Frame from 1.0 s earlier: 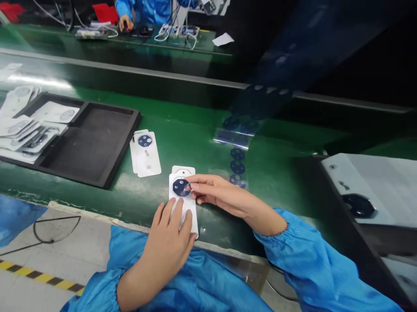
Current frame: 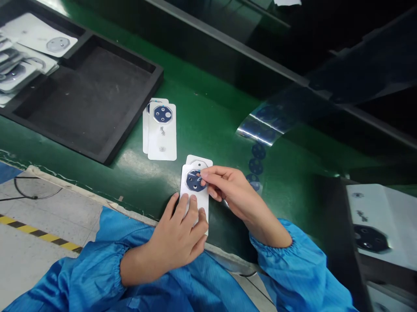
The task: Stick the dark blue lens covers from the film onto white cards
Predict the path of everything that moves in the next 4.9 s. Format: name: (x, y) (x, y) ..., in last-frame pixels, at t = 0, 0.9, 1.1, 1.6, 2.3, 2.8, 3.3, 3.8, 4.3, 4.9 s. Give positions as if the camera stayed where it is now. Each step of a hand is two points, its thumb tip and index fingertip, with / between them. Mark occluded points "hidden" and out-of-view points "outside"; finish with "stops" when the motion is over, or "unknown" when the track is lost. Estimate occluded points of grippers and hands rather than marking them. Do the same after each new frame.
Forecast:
dark blue round lens cover: (196, 180) (196, 179) (196, 180) (196, 180) (195, 180) (196, 178) (194, 178) (200, 193) (160, 107) (161, 112)
dark blue round lens cover: hidden hidden hidden hidden hidden hidden hidden hidden (269, 165) (242, 200)
white phone-back card: (195, 198) (195, 197) (196, 197) (195, 197) (194, 198) (195, 200) (193, 201) (196, 217) (158, 128) (163, 131)
clear film strip with blue lens covers: (265, 123) (265, 123) (265, 123) (265, 123) (265, 123) (265, 123) (265, 123) (265, 123) (271, 120) (300, 134)
left hand: (204, 234)/(203, 212) (204, 234)/(203, 212) (205, 234)/(204, 213) (205, 234)/(203, 212) (204, 234)/(204, 212) (195, 213)/(192, 189) (194, 211)/(191, 187) (189, 256)/(202, 238) (153, 151)/(170, 139) (233, 210)/(220, 185)
right hand: (199, 173)/(200, 180) (197, 170)/(197, 177) (198, 170)/(198, 177) (197, 171)/(197, 177) (198, 171)/(198, 179) (211, 167)/(211, 171) (218, 162)/(215, 144) (260, 163)/(256, 145) (261, 163)/(261, 165) (307, 206)/(255, 198)

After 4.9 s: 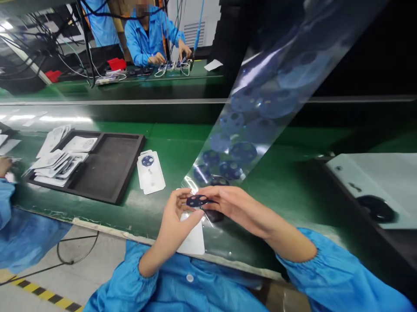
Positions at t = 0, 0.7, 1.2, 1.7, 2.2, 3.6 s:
dark blue round lens cover: (197, 200) (191, 210) (199, 187) (185, 199) stops
white phone-back card: (191, 227) (191, 227) (189, 218) stops
clear film strip with blue lens covers: (228, 147) (228, 148) (203, 150) stops
left hand: (200, 210)/(192, 196) (196, 215)/(193, 214) (194, 245)/(189, 226) (185, 236)/(189, 227) stops
right hand: (215, 190)/(200, 195) (199, 206)/(197, 206) (205, 198)/(200, 197) (186, 195)/(191, 199) (186, 196)/(191, 198) (188, 200)/(196, 201)

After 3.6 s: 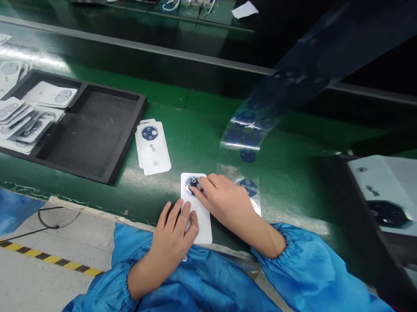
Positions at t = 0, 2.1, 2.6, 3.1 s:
dark blue round lens cover: (194, 185) hidden hidden (172, 167)
white phone-back card: (196, 207) hidden hidden (165, 182)
small pile of white cards with lens covers: (152, 148) hidden hidden (166, 181)

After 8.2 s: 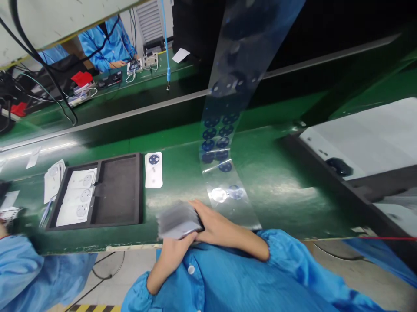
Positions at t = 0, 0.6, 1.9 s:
stack of white cards: (179, 221) (183, 218) (177, 150)
left hand: (192, 230)/(182, 222) (200, 226)/(198, 213) (187, 158)/(165, 149)
right hand: (190, 236)/(181, 204) (199, 234)/(197, 207) unknown

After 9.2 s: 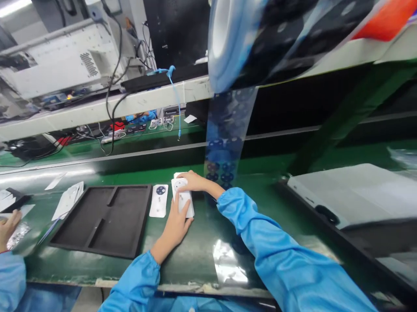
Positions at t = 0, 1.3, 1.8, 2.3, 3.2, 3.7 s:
clear film strip with blue lens covers: (223, 160) (223, 160) (223, 160) (223, 160) (227, 190) (223, 188)
stack of white cards: (184, 198) hidden (181, 205) (179, 213) (185, 218) (185, 221)

